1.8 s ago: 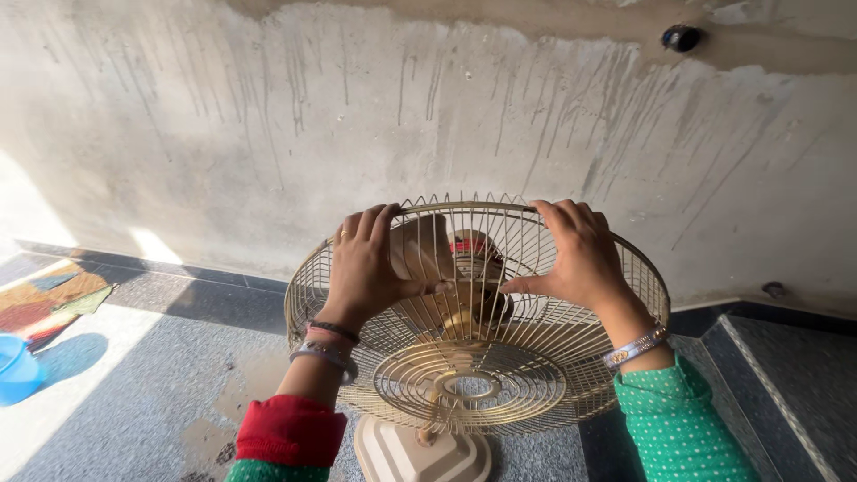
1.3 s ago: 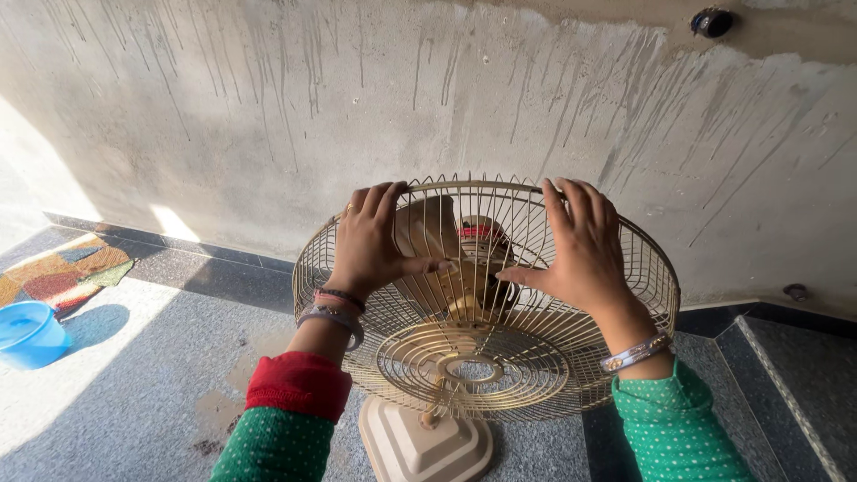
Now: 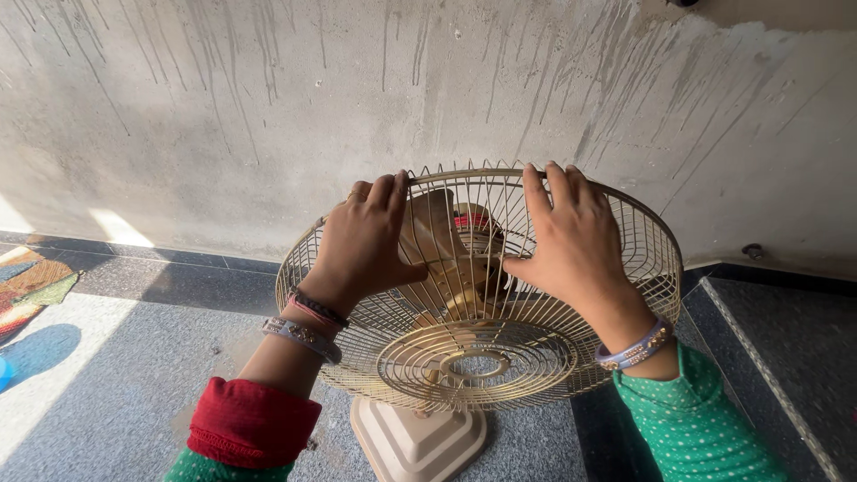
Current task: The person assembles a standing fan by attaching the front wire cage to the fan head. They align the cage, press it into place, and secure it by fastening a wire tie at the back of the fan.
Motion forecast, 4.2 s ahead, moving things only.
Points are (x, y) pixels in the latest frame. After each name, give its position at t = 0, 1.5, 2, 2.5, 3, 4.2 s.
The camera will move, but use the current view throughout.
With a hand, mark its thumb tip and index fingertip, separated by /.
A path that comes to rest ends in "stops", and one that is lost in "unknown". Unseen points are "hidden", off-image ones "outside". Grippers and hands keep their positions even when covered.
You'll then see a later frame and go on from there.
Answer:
gold front wire fan cage: (479, 305) (471, 297) (474, 299) (479, 296) (482, 300) (496, 291)
left hand: (427, 271)/(399, 173) (482, 236)/(483, 160) (488, 249)/(478, 177) (483, 247)/(485, 163) (479, 271)/(483, 166) (380, 298)/(294, 231)
right hand: (510, 263)/(535, 167) (509, 262)/(529, 165) (512, 263)/(529, 173) (501, 279)/(537, 160) (497, 278)/(533, 164) (477, 248)/(525, 176)

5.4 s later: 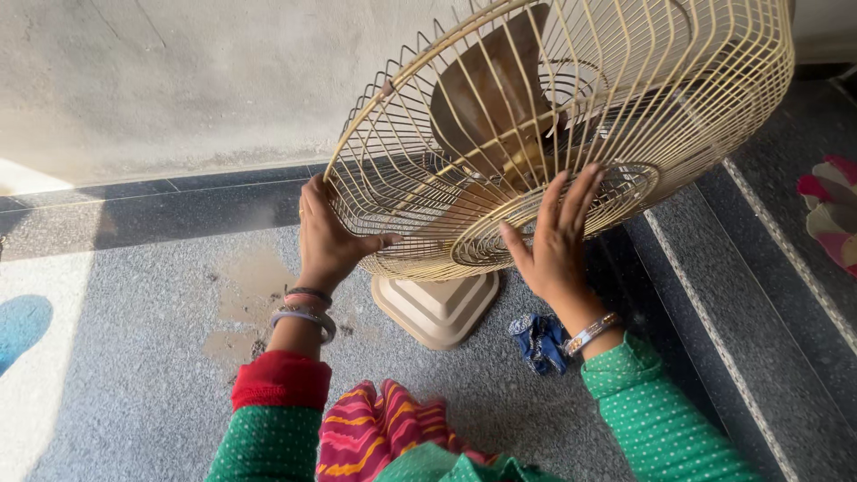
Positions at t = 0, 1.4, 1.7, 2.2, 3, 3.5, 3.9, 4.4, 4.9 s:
gold front wire fan cage: (562, 147) (533, 180) (506, 195) (466, 230) (469, 225) (429, 277) stops
gold standing fan with red cord: (525, 141) (437, 136) (448, 174) (404, 267) (389, 240) stops
left hand: (401, 238)/(330, 173) (329, 238)/(328, 212) (362, 258)/(378, 247) (368, 245)/(388, 243) (366, 251)/(383, 247) (326, 236)/(335, 216) (313, 217)/(334, 208) (322, 221)/(337, 204) (325, 222)/(341, 206)
right hand: (507, 229)/(570, 171) (415, 305)/(439, 283) (406, 301)/(427, 282) (403, 310)/(414, 295) (344, 281)/(333, 270) (337, 279)/(334, 265) (312, 270)/(296, 257) (325, 259)/(331, 263) (330, 262)/(335, 265)

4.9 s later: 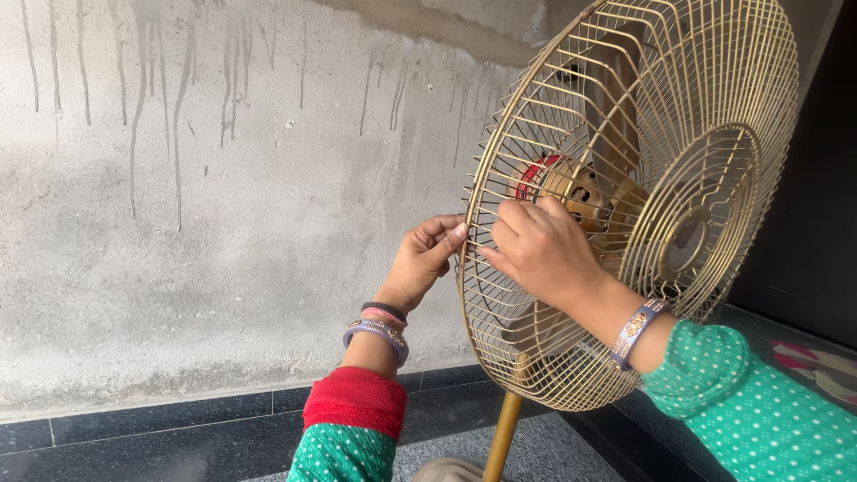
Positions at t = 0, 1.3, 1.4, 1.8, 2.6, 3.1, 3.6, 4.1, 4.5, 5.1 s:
gold front wire fan cage: (645, 204) (624, 195) (622, 196) (621, 201) (666, 195) (662, 199) (662, 204) (660, 199) stops
left hand: (460, 229)/(470, 223) (452, 215)/(466, 230) (456, 215)/(469, 233) (505, 228)/(515, 242) (577, 251)/(597, 241) (591, 275)/(596, 250) (585, 283)/(592, 250) (582, 282)/(587, 251) (580, 281)/(581, 249) (581, 277)/(579, 251)
right hand: (483, 255)/(501, 241) (624, 212)/(670, 199) (627, 211)/(671, 200) (657, 211)/(680, 194) (688, 237)/(704, 214) (608, 264)/(614, 252) (612, 257)/(620, 246) (607, 258)/(615, 247) stops

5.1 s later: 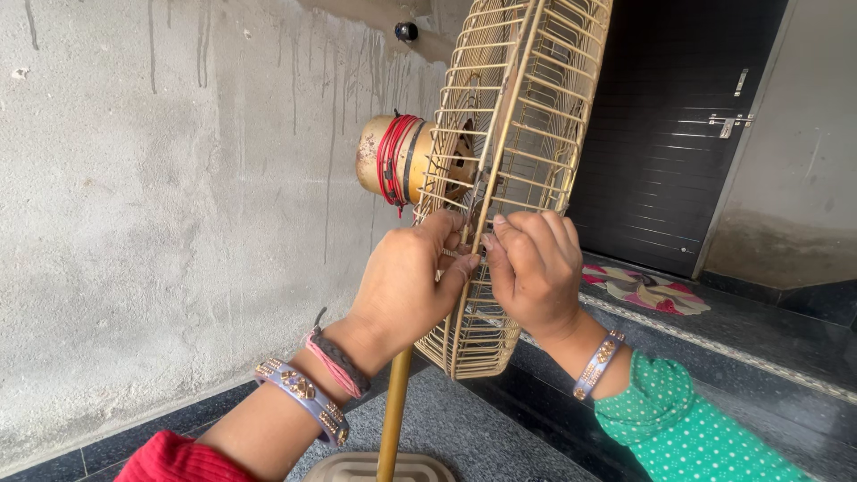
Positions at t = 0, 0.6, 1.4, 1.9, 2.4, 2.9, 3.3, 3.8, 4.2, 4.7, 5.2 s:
left hand: (469, 261)/(463, 231) (463, 260)/(457, 223) (478, 258)/(442, 245) (479, 259)/(448, 247) (477, 273)/(456, 240) (473, 274)/(450, 247) (468, 271)/(449, 243) (464, 271)/(449, 240) (466, 272)/(447, 240) (465, 271)/(450, 240) (469, 272)/(456, 235)

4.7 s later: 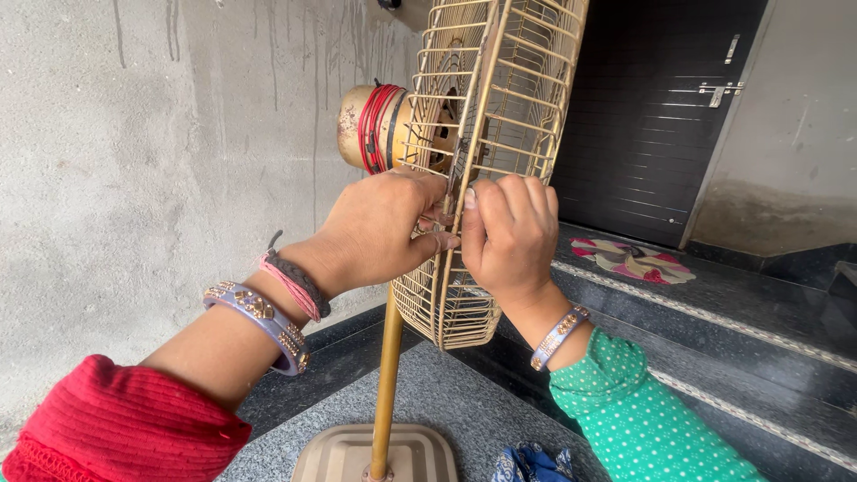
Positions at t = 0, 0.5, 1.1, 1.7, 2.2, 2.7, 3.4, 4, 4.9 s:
gold front wire fan cage: (516, 147) (517, 141) (518, 128) (536, 132) (519, 147) (520, 148) (521, 152) (514, 155) (494, 150)
gold standing fan with red cord: (411, 134) (417, 131) (427, 119) (454, 123) (449, 128) (447, 127) (432, 134) (416, 132) (383, 128)
left hand: (447, 243)/(431, 212) (450, 244)/(437, 206) (464, 247)/(439, 214) (466, 249)/(453, 212) (472, 249)/(445, 220) (467, 248)/(452, 215) (457, 239)/(447, 225) (457, 238)/(427, 221) (431, 209)/(429, 216)
right hand: (468, 195)/(474, 192) (474, 203)/(474, 185) (501, 215)/(508, 150) (515, 222)/(534, 143) (551, 235)/(584, 169) (455, 286)/(481, 232) (473, 232)/(476, 211) (477, 230)/(478, 216) (464, 227)/(465, 216)

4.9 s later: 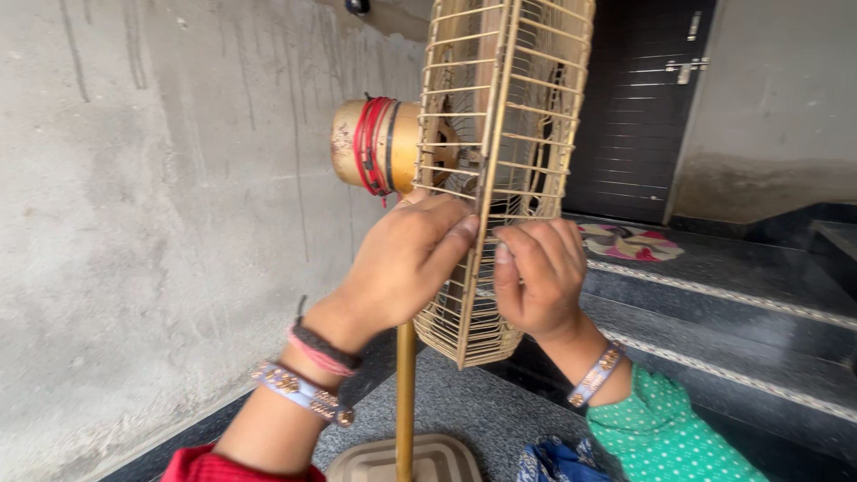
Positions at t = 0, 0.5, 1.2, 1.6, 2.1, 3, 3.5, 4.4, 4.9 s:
gold standing fan with red cord: (408, 150) (402, 156) (430, 152) (430, 154) (425, 155) (427, 157) (426, 158) (430, 160) (433, 156)
left hand: (472, 232)/(467, 238) (481, 266)/(456, 244) (490, 277)/(448, 251) (483, 272)/(452, 253) (473, 269)/(445, 253) (473, 270)/(450, 254) (471, 269)/(452, 252) (479, 304)/(452, 240) (453, 303)/(455, 238)

